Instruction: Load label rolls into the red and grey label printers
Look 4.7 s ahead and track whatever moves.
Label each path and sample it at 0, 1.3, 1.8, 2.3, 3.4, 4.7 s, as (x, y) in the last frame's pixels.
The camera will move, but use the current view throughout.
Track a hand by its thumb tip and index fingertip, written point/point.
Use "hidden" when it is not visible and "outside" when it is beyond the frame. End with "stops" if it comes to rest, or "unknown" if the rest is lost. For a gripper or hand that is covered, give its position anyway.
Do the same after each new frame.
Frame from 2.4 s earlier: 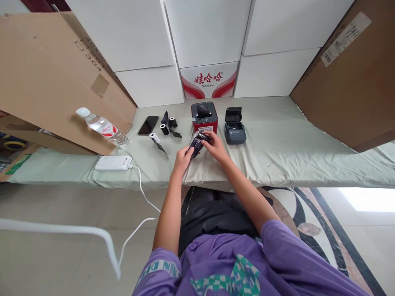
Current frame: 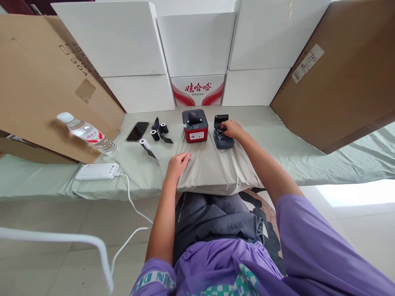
left hand: (188, 155)/(192, 157) (188, 156)/(192, 157) (189, 156)/(192, 157) (181, 153)/(185, 152) (179, 127)/(184, 127) (190, 124)/(190, 124)
right hand: (225, 133)/(220, 129) (227, 137)/(222, 134) (229, 138)/(221, 135) (225, 142)/(219, 137) (222, 146)/(219, 140) (222, 147)/(218, 142)

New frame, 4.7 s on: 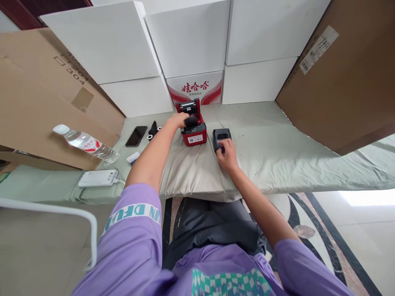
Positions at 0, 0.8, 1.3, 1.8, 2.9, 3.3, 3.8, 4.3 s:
white label roll: (133, 157) (133, 157) (133, 157) (142, 138) (195, 120) (196, 122) hidden hidden
black label roll with white core: (191, 121) (173, 129) stops
left hand: (189, 126)/(188, 126) (175, 132)/(174, 126) (150, 135)/(146, 134) (144, 140)/(148, 139) (193, 124)/(196, 120) (196, 123)/(198, 123) (199, 111)/(197, 115) (205, 129)/(200, 124)

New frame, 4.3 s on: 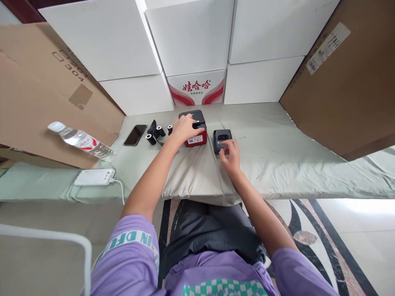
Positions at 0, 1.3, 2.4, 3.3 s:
left hand: (204, 129)/(198, 123) (208, 144)/(213, 136) stops
right hand: (223, 150)/(220, 145) (218, 151)/(229, 138) (226, 139)/(228, 128) (225, 138)/(222, 134)

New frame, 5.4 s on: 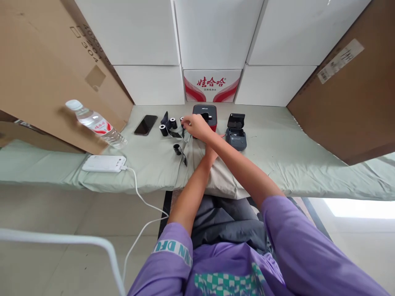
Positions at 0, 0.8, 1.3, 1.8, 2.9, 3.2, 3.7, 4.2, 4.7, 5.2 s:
thin black label roll: (177, 149) (177, 149) (177, 149) (177, 149) (177, 149) (177, 149) (177, 149) (177, 149) (159, 142) (161, 143)
black label roll with white core: (173, 123) (181, 116) (246, 131) (235, 128) hidden hidden hidden hidden hidden hidden
right hand: (187, 124)/(181, 125) (181, 118)/(177, 110) (247, 135)/(244, 128) (234, 132)/(231, 129) (231, 129)/(237, 142) (233, 128)/(238, 141) (251, 142)/(250, 137) stops

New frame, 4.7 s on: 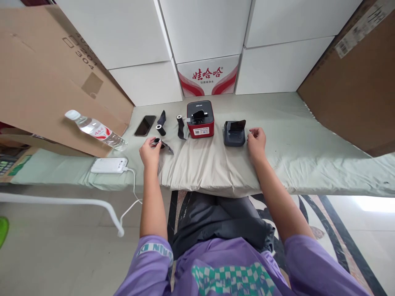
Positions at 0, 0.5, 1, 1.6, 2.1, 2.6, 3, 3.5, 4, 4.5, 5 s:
white label roll: hidden hidden hidden hidden hidden hidden (202, 109) (194, 95) (151, 128) stops
black label roll with white core: (160, 129) (160, 129) (160, 129) (160, 129) (160, 129) (160, 129) (160, 129) (160, 129) (160, 129) (161, 130) (155, 116)
left hand: (161, 143)/(157, 138) (181, 131)/(178, 117) (185, 120)/(182, 117) (188, 122)/(182, 112) (188, 122)/(184, 115) (188, 122)/(182, 114) (194, 113)/(198, 112) (185, 108)/(186, 100) (149, 134)/(146, 126) (163, 129)/(159, 128) (157, 108)/(156, 104)

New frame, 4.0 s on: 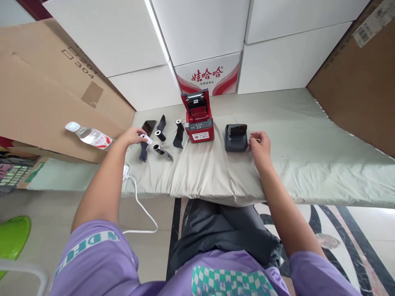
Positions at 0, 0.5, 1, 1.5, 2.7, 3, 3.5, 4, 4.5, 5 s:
black label roll with white core: (160, 135) (160, 136) (153, 123) (162, 117) (198, 115) (197, 118) hidden hidden hidden hidden
left hand: (149, 140)/(146, 133) (162, 134)/(158, 134) (154, 115)/(154, 110) (164, 105)/(165, 101) (190, 116)/(205, 113) (192, 119)/(202, 112) (199, 99)/(204, 94) (201, 108)/(198, 115) (213, 114)/(203, 118) (171, 137)/(168, 131)

